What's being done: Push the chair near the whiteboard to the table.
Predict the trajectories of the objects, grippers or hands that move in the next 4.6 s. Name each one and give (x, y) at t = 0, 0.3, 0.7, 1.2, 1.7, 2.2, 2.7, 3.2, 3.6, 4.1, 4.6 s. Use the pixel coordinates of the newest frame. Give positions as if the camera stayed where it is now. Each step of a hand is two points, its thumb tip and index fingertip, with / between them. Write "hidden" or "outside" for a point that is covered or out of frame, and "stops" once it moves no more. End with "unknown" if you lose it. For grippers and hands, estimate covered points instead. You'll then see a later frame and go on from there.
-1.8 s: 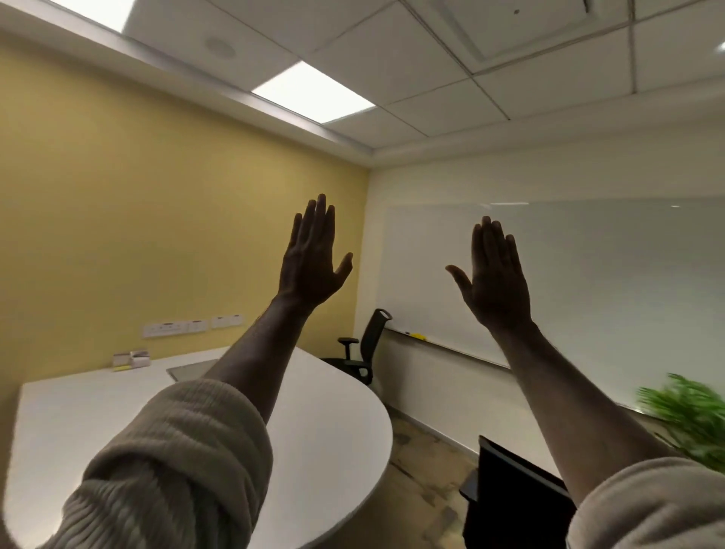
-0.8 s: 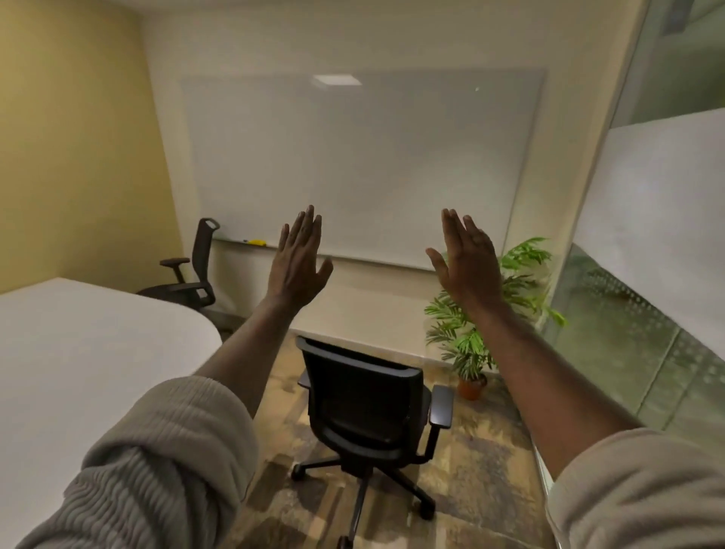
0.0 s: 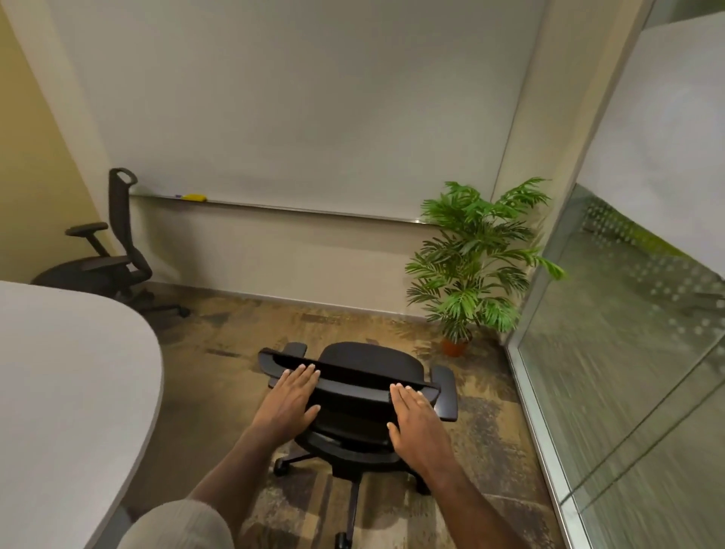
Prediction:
black office chair: (360, 408) (358, 407) (358, 389) (366, 360) (348, 341) (309, 311) (281, 289) (270, 273) (242, 274) (201, 277) (171, 273)
left hand: (320, 401)/(317, 365) (296, 384)/(295, 384) (311, 368)/(307, 371) (373, 339)/(364, 340) (364, 311)/(355, 314) (328, 273)/(319, 277) (312, 245)/(307, 250) (302, 233)/(300, 239) (277, 233)/(274, 239) (228, 237)/(225, 244) (185, 252)/(186, 256)
right hand: (389, 435)/(397, 393) (376, 399)/(382, 394) (393, 373)/(394, 374) (433, 324)/(435, 322) (408, 293)/(409, 293) (361, 257)/(359, 259) (329, 232)/(327, 234) (304, 225)/(301, 226) (274, 225)/(271, 224) (217, 229)/(215, 226) (167, 240)/(165, 237)

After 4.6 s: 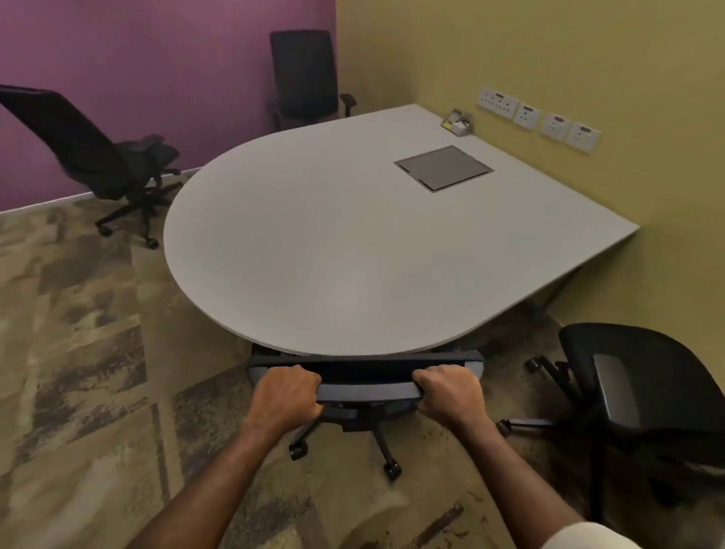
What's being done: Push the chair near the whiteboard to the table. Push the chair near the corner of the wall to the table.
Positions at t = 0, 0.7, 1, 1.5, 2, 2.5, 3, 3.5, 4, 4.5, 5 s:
black office chair: (365, 391) (366, 379) (365, 382) (372, 369) (368, 369) (432, 346) stops
black office chair: (646, 396) (646, 396) (646, 396) (646, 396) (646, 396) (646, 396) (646, 396) (646, 396) (716, 411) (708, 420) (694, 376)
left hand: (318, 396)/(309, 395) (307, 399)/(297, 391) (310, 380)/(304, 375) (320, 369)/(315, 366) (328, 366)/(318, 363) (395, 325)/(392, 303) outside outside outside outside outside
right hand: (422, 400)/(427, 396) (414, 386)/(416, 381) (408, 391)/(413, 386) (419, 374)/(423, 370) (423, 369)/(425, 366) (418, 345)/(423, 300) outside outside outside outside outside

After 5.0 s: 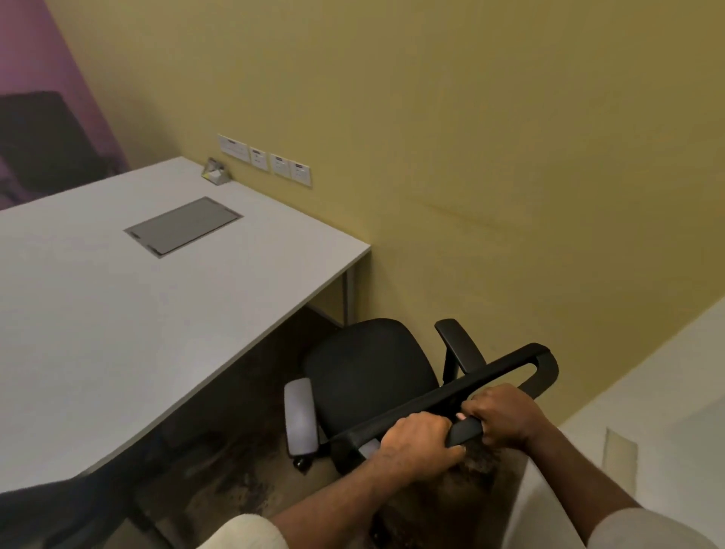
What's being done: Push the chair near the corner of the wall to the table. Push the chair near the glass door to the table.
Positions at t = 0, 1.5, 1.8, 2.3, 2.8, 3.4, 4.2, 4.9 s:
black office chair: (397, 396) (314, 279) (317, 277) (335, 260) (335, 260) hidden hidden hidden
left hand: (465, 446)/(451, 439) (316, 284)/(310, 286) (310, 281)/(302, 282) (304, 248)/(293, 254) (135, 24)/outside unknown
right hand: (475, 430)/(483, 426) (325, 277)/(324, 274) (319, 275)/(317, 273) (316, 270)/(317, 260) (171, 2)/outside outside unknown

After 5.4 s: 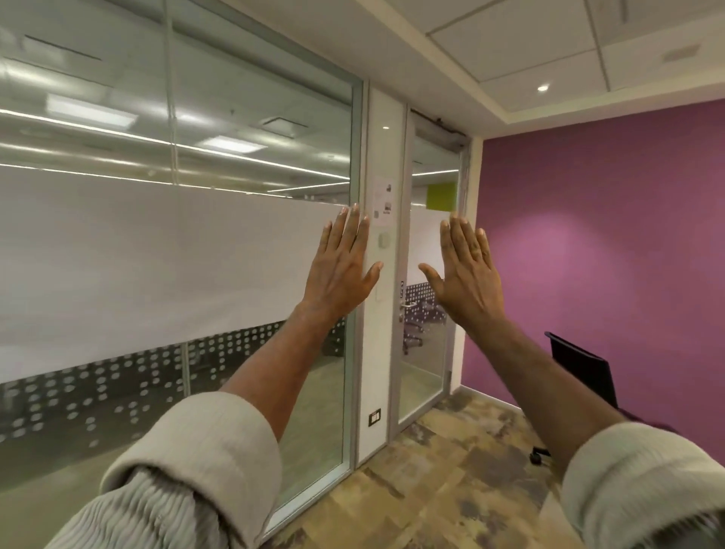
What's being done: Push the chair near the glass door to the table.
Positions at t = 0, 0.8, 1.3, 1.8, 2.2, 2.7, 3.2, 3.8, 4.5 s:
black office chair: (589, 385) (589, 385) (589, 385) (589, 385) (589, 385) (589, 385) (586, 400) (599, 407) (635, 434)
left hand: (378, 262)/(362, 216) (419, 249)/(412, 227) (427, 252)/(423, 238) (464, 264)/(462, 253) (501, 277)/(501, 266) (548, 328)/(554, 327) (554, 341)/(555, 343) (564, 347)/(565, 348) (593, 362)/(598, 365)
right hand: (423, 264)/(449, 221) (435, 256)/(449, 236) (443, 259)/(454, 245) (484, 267)/(494, 256) (532, 288)/(542, 279) (557, 334)/(573, 330) (564, 349)/(570, 353) (573, 354)/(577, 358) (593, 366)/(595, 371)

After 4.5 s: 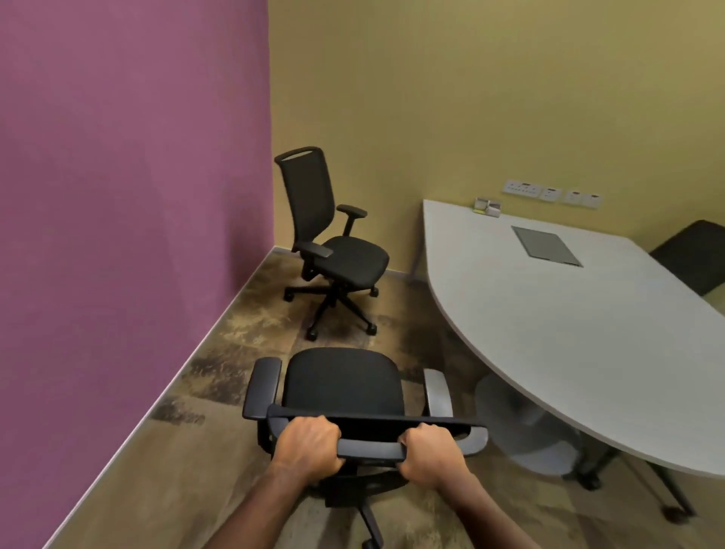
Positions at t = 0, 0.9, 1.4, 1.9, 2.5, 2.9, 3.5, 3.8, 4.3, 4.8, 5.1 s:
black office chair: (351, 424) (440, 372) (456, 360) (455, 356) (449, 345) (453, 344) (469, 337) (473, 334) (479, 344) (478, 341) (476, 336)
left hand: (342, 449)/(331, 440) (399, 335)/(392, 330) (434, 323)/(430, 319) (432, 323)/(428, 320) (428, 314)/(424, 311) (428, 322)/(426, 314) (449, 306)/(444, 304) (460, 305)/(455, 302) (465, 321)/(459, 318) (459, 317)/(454, 315) (459, 313)/(455, 312)
right hand: (402, 455)/(405, 453) (433, 365)/(437, 367) (465, 358)/(471, 362) (462, 359)/(466, 362) (451, 351)/(455, 355) (454, 354)/(458, 358) (475, 346)/(481, 348) (487, 342)/(491, 345) (498, 359)/(503, 360) (493, 356)/(498, 358) (491, 353)/(497, 355)

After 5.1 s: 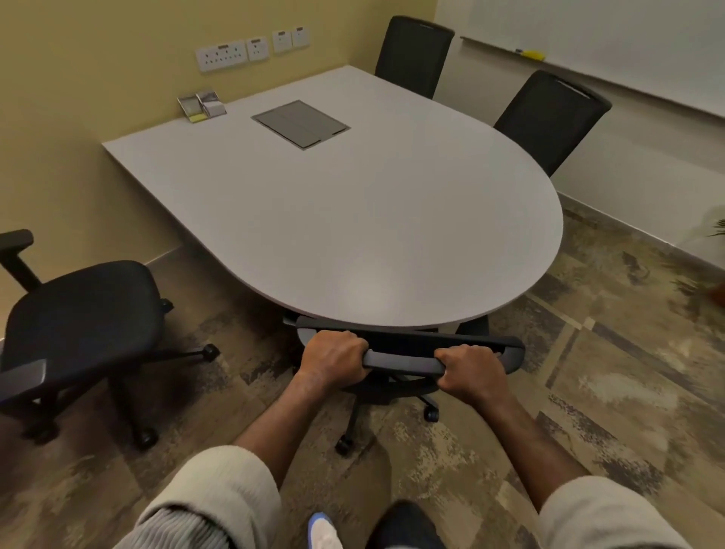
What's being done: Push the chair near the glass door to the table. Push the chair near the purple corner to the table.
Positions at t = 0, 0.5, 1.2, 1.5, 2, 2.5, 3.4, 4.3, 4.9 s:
black office chair: (402, 360) (404, 364) (414, 340) (407, 340) (319, 310) stops
black office chair: (74, 326) (74, 326) (74, 326) (74, 326) (74, 326) (74, 326) (74, 326) (74, 326) outside
left hand: (366, 356)/(356, 353) (365, 369)/(355, 367) (375, 329)/(367, 328) (378, 331)/(368, 330) (383, 292)/(373, 285) unknown
right hand: (441, 374)/(446, 368) (439, 385)/(443, 380) (449, 340)/(447, 333) (448, 339)/(447, 333) (417, 314)/(418, 293) outside unknown

